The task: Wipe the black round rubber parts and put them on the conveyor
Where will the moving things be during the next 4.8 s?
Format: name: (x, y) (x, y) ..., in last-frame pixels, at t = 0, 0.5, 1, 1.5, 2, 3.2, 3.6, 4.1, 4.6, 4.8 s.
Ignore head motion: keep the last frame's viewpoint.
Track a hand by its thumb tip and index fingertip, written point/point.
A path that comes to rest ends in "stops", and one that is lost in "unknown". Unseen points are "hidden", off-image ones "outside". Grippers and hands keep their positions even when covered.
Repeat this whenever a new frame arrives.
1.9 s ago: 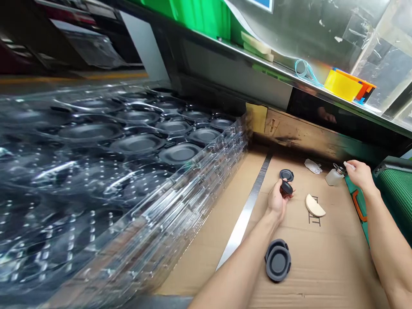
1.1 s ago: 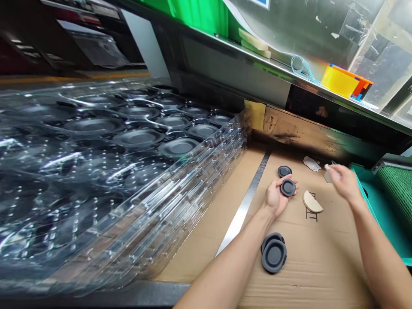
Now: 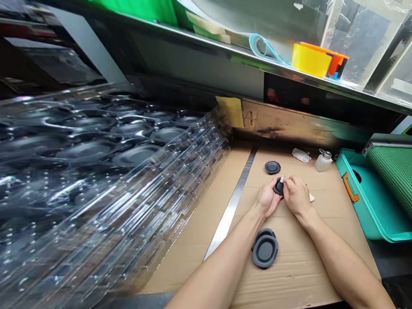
cream half-round sponge: (312, 197) (312, 197) (312, 197) (312, 197) (312, 197) (298, 189) (288, 187) (292, 180) (296, 181) (295, 191)
small white cloth: (282, 179) (287, 185) (283, 182) (285, 185) hidden (327, 193) stops
left hand: (277, 177)/(284, 176) (277, 177)/(284, 176) (278, 177)/(284, 177) (279, 177)/(286, 178) (279, 179)/(285, 179) (274, 173)/(289, 180) (281, 179)/(292, 178) (282, 181)/(291, 178) (279, 181)/(287, 180) (268, 178)/(279, 172)
right hand: (285, 186)/(281, 184) (287, 189)/(285, 190) (285, 188)/(281, 188) (286, 189)/(282, 190) (281, 187)/(278, 188) (297, 198)/(296, 189) (286, 195)/(286, 185) (286, 192)/(286, 183) (294, 189)/(293, 184) (293, 196)/(292, 192)

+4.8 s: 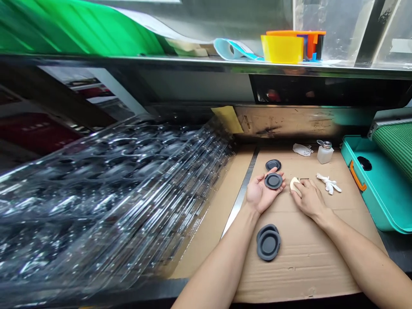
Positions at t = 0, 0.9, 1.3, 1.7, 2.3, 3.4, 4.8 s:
black round rubber part: (273, 181) (272, 183) (281, 184) (282, 184) (279, 180) (267, 241) (258, 219)
cream half-round sponge: (295, 185) (298, 189) (298, 189) (298, 189) (295, 186) (291, 192) (292, 192)
small white cloth: (329, 184) (312, 174) (313, 177) (319, 182) (328, 189) stops
stack of black rubber parts: (268, 242) (268, 242) (268, 242) (268, 242) (268, 242) (268, 242) (259, 224)
left hand: (265, 175)/(276, 168) (266, 170)/(281, 178) (295, 192)/(278, 163) (296, 192)/(280, 168) (291, 186)/(273, 165) (275, 229)/(265, 233) (270, 229)/(271, 217)
right hand: (294, 190)/(293, 186) (315, 176)/(314, 177) (314, 178)/(313, 175) (299, 183)/(302, 178) (293, 194)/(295, 187) (289, 198)/(291, 193) (289, 199)/(291, 192)

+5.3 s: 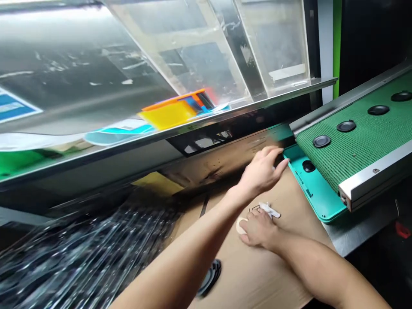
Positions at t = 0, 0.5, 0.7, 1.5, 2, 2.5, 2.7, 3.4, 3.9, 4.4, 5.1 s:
black round rubber part: (321, 141) (275, 178) (227, 220) (233, 215) (231, 216) (230, 217) (244, 220) (244, 217) (241, 223) (239, 220) (231, 224)
cream half-round sponge: (241, 226) (249, 217) (252, 213) (234, 198) (237, 201) (240, 221) (251, 220) (251, 209) (246, 215) (247, 212) (258, 216)
small white cloth: (270, 210) (270, 210) (270, 210) (270, 210) (270, 210) (270, 210) (270, 210) (270, 210) (270, 210) (270, 210) (265, 197)
left hand: (286, 162)/(283, 154) (277, 174)/(275, 168) (231, 211)/(233, 203) (224, 211)/(230, 205) (223, 211)/(229, 207) (219, 213)/(228, 209) (233, 214)/(241, 209) (234, 212)/(242, 207) (235, 211)/(244, 205) (235, 211)/(243, 206) (216, 218)/(232, 214)

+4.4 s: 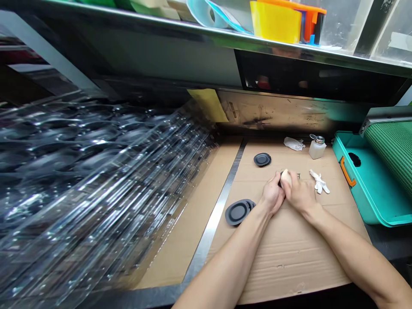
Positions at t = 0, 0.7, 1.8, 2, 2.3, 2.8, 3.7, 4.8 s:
black round rubber part: (281, 181) (275, 182) (287, 188) (288, 188) (289, 190) (289, 189) (288, 187) (286, 181)
cream half-round sponge: (286, 178) (299, 188) stops
small white cloth: (319, 182) (312, 173) (287, 177) (288, 177) (289, 178) (288, 178) (295, 180) (307, 176)
left hand: (280, 171)/(290, 170) (264, 170)/(283, 174) (284, 175)/(290, 192) (287, 176)/(289, 193) (288, 175)/(289, 195) (290, 176)/(291, 195) (284, 174)/(294, 184) (281, 174)/(297, 176)
right hand: (288, 177)/(293, 168) (312, 173)/(314, 173) (292, 181)/(289, 181) (292, 182)/(291, 185) (294, 183)/(295, 186) (295, 182)/(296, 186) (298, 179)/(296, 183) (304, 174)/(303, 176)

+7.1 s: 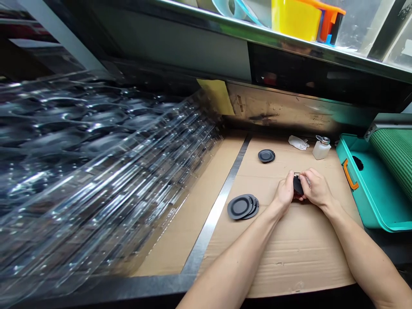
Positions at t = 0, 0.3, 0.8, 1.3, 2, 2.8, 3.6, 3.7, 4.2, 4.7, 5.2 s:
black round rubber part: (298, 185) (298, 186) (289, 181) (289, 180) (292, 180) (292, 175) (285, 174) (289, 173) (285, 176) (297, 182) (296, 180)
cream half-round sponge: (305, 187) (305, 187) (305, 187) (305, 187) (305, 187) hidden (299, 171) (287, 179) (298, 176) stops
small white cloth: (299, 175) (300, 175) (308, 174) (314, 174) (318, 175) hidden (339, 191) stops
left hand: (293, 170)/(305, 180) (293, 171)/(304, 182) (284, 173)/(299, 177) (283, 172)/(300, 177) (284, 167)/(300, 170) (283, 167)/(295, 167) (276, 167)/(285, 162) (280, 168)/(289, 164) (279, 168)/(288, 166) (311, 191)/(295, 158) (310, 190)/(291, 155)
right hand: (301, 176)/(299, 179) (301, 176)/(298, 179) (312, 170)/(310, 171) (314, 175)/(311, 174) (316, 176)/(313, 176) (292, 182)/(287, 182) (296, 178)/(295, 170) (289, 185)/(286, 176) (294, 184)/(292, 181) (299, 188)/(296, 181) (305, 177)/(306, 174)

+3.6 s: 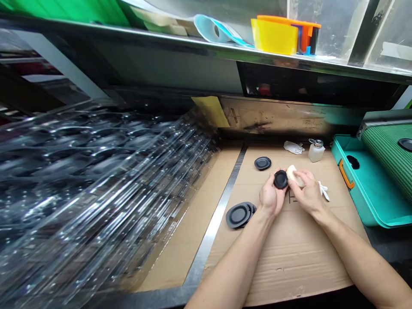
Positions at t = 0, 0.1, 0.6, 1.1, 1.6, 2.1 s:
black round rubber part: (281, 179) (285, 178) (281, 182) (291, 186) (290, 185) (268, 183)
cream half-round sponge: (294, 175) (282, 184) (294, 180) (293, 181) stops
left hand: (271, 173)/(280, 168) (275, 174)/(284, 170) (274, 174)/(283, 172) (306, 194)/(287, 163) (305, 193)/(282, 161) (266, 164)/(266, 172)
right hand: (291, 183)/(290, 175) (284, 190)/(281, 181) (291, 188)/(288, 186) (296, 192)/(292, 185) (301, 180)/(302, 177) (290, 191)/(290, 184)

